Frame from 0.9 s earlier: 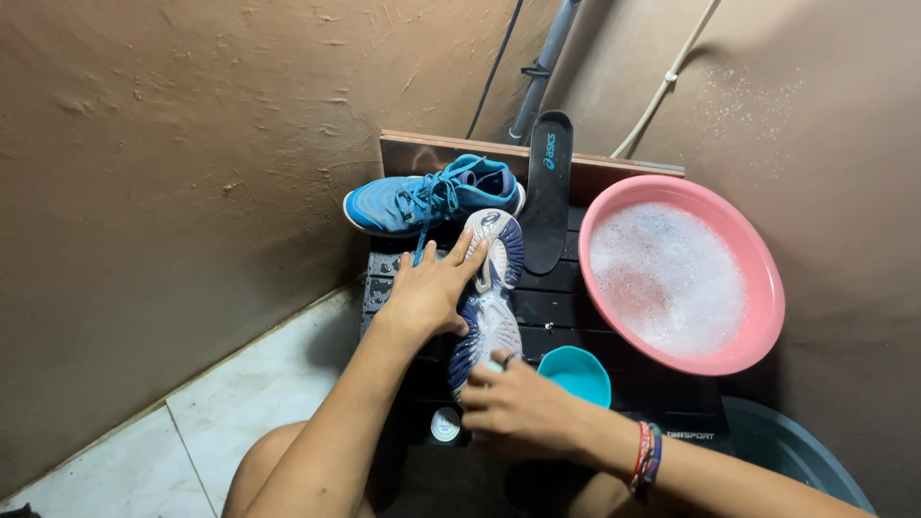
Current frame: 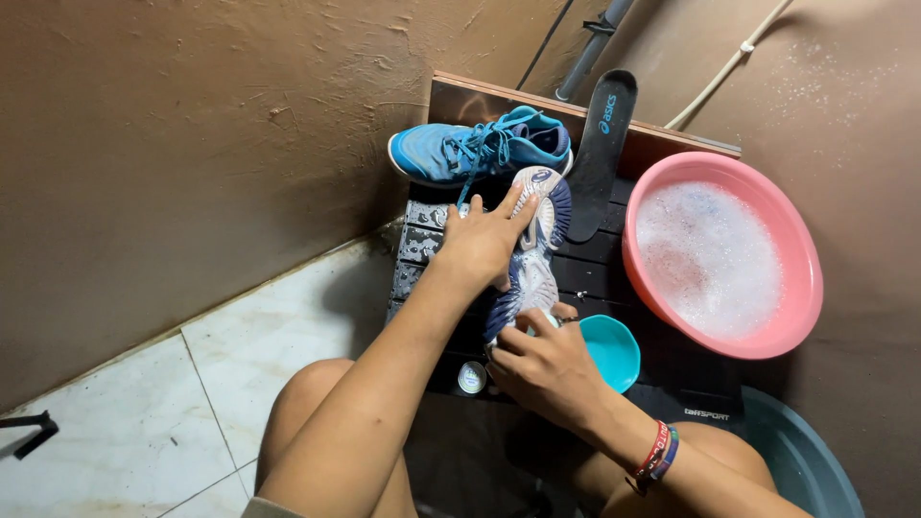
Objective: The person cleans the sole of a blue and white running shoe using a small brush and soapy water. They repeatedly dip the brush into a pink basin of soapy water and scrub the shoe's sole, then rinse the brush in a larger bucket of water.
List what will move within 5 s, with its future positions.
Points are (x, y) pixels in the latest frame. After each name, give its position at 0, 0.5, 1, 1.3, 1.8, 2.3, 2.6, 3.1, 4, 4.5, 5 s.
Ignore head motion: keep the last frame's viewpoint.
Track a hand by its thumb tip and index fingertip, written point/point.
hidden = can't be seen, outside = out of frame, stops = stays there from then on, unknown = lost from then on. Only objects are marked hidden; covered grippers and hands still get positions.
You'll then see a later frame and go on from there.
small pale green scrub brush: (530, 328) (484, 356) (508, 357) (495, 367) (502, 344) (503, 352) (512, 338) (532, 324) (536, 316) (534, 371) (537, 370)
right hand: (488, 355)/(507, 367) (486, 366)/(492, 375) (510, 382)/(525, 357) (504, 376)/(512, 387) (513, 352)/(519, 363) (502, 373)/(516, 368) (509, 361)/(522, 354) (522, 349)/(540, 343) (525, 336)/(544, 321) (529, 373)/(547, 365) (534, 375)/(548, 367)

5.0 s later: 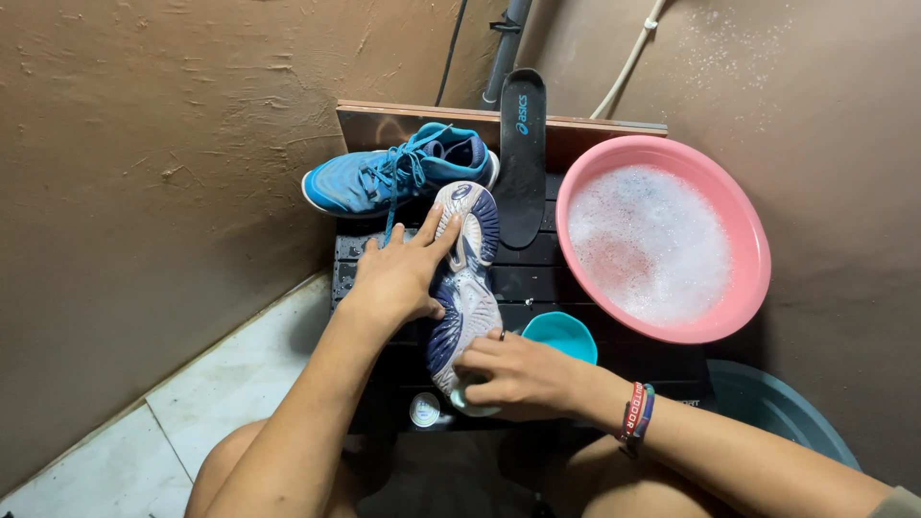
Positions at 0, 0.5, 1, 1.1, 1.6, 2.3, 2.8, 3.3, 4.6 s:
small pale green scrub brush: (472, 399) (456, 356) (444, 402) (452, 344) (455, 324) (437, 388) (474, 329) (475, 326) (508, 295)
left hand: (437, 320)/(455, 219) (438, 320)/(456, 217) (437, 319)/(455, 218) (437, 320)/(455, 219) (437, 319)/(456, 218) (435, 307)/(455, 219) (438, 308)/(458, 220) (436, 311)/(456, 220) (406, 313)/(470, 245)
right hand: (467, 406)/(484, 393) (453, 375)/(468, 360) (446, 401)/(453, 384) (453, 363)/(466, 348) (455, 335)/(470, 322) (443, 395)/(446, 373) (463, 349)/(485, 328) (468, 352)/(486, 327) (495, 293)/(512, 293)

